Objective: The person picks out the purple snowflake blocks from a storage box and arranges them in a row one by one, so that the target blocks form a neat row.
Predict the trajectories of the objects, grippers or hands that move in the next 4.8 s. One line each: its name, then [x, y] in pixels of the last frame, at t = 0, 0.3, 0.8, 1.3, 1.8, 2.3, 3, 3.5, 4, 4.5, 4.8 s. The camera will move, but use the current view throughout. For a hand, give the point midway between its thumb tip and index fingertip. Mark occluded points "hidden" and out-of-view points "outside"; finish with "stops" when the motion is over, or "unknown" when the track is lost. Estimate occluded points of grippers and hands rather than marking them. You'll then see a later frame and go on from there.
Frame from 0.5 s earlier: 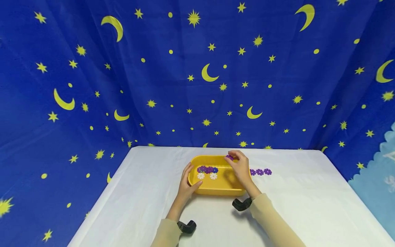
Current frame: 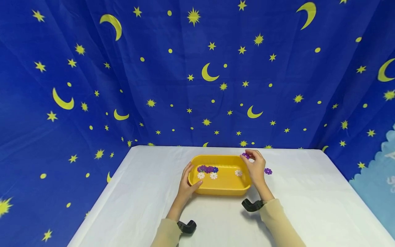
purple snowflake block: [246, 156] [259, 156] [272, 161] [277, 168] [277, 170] stops
right hand: [243, 153] [255, 154] [268, 158] [274, 164] [275, 167] [279, 166] [275, 161] [258, 152] [238, 151] [224, 154] [217, 157]

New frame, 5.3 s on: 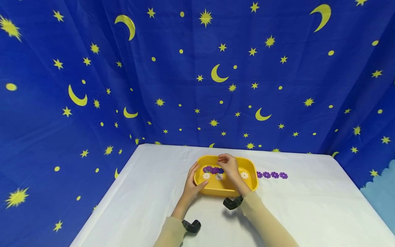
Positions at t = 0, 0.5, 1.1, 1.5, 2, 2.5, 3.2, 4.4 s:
purple snowflake block: [215, 170] [215, 170] [215, 170] [215, 169] [215, 171] [213, 168] [215, 161] [236, 155]
right hand: [216, 160] [213, 163] [213, 169] [213, 169] [213, 171] [211, 168] [211, 161] [233, 154]

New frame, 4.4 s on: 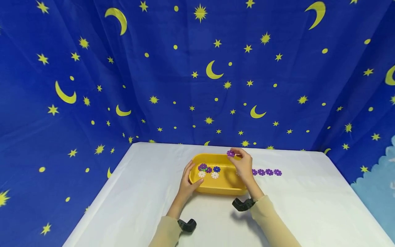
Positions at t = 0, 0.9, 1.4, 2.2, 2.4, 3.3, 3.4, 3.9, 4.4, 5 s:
purple snowflake block: [231, 154] [260, 155] [275, 158] [287, 165] [287, 168] [287, 172] stops
right hand: [229, 152] [257, 154] [272, 156] [285, 163] [286, 168] [289, 168] [290, 168] [284, 158] [260, 153] [238, 151]

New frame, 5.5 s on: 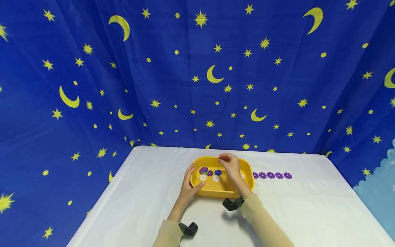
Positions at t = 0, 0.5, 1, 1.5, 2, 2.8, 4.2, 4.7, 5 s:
purple snowflake block: [204, 169] [204, 169] [203, 171] [202, 171] [202, 172] [203, 169] [205, 163] [215, 163] [223, 163]
right hand: [217, 158] [203, 162] [201, 165] [202, 169] [201, 170] [201, 170] [202, 162] [213, 163] [220, 164]

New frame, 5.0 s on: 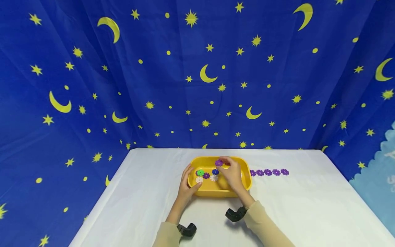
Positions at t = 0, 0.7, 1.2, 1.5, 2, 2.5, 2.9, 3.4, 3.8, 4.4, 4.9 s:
purple snowflake block: [219, 163] [237, 156] [267, 150] [278, 153] [290, 159] [294, 167] [294, 170] stops
right hand: [216, 163] [235, 156] [265, 150] [277, 152] [290, 158] [292, 166] [293, 170] [295, 168] [294, 163] [278, 154] [266, 151]

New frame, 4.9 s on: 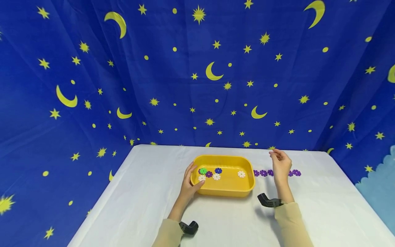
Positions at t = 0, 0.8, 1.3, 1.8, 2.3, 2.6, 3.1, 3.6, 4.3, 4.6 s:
purple snowflake block: [209, 174] [209, 174] [209, 174] [209, 174] [209, 174] [209, 174] [209, 174] [209, 174] [208, 170] [210, 163]
right hand: [271, 151] [246, 154] [229, 155] [211, 160] [207, 166] [206, 169] [206, 173] [206, 174] [205, 168] [207, 163]

